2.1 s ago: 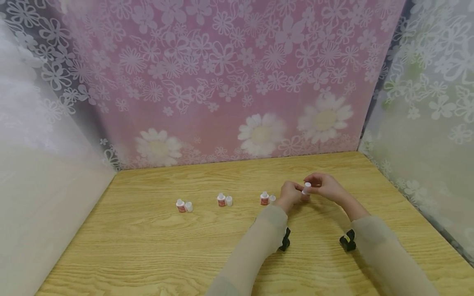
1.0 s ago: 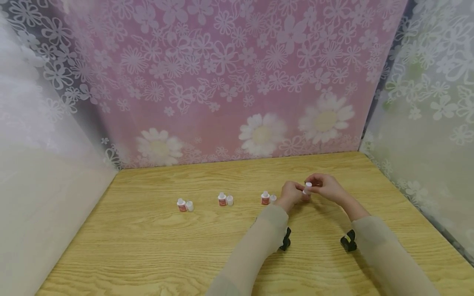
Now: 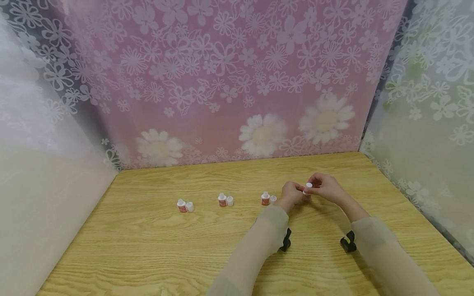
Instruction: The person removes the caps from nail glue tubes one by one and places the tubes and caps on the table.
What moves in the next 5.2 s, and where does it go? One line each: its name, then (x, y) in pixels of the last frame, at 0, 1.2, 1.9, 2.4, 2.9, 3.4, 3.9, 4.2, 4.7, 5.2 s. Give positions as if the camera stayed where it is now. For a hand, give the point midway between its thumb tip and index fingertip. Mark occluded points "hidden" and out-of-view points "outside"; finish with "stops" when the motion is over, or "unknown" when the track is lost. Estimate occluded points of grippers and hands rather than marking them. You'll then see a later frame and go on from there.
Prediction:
white nail glue cap with brush: (309, 187) (310, 182) (312, 178) (312, 176) (312, 175) (312, 176) (314, 175) (316, 176) stops
right hand: (310, 187) (312, 182) (314, 178) (314, 176) (314, 175) (314, 175) (316, 173) (318, 172) (320, 170) (322, 171)

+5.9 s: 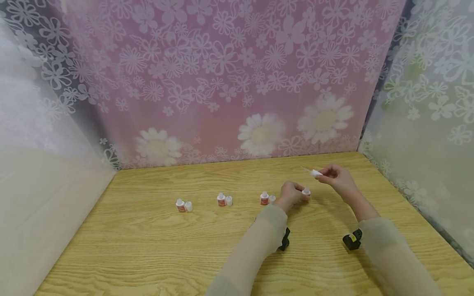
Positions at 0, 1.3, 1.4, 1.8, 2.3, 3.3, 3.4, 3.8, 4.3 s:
white nail glue cap with brush: (316, 173) (318, 173) (318, 173) (317, 175) (317, 183) (313, 193) stops
right hand: (322, 175) (320, 172) (319, 173) (320, 176) (319, 186) (317, 195) (318, 196) (317, 196) (321, 191)

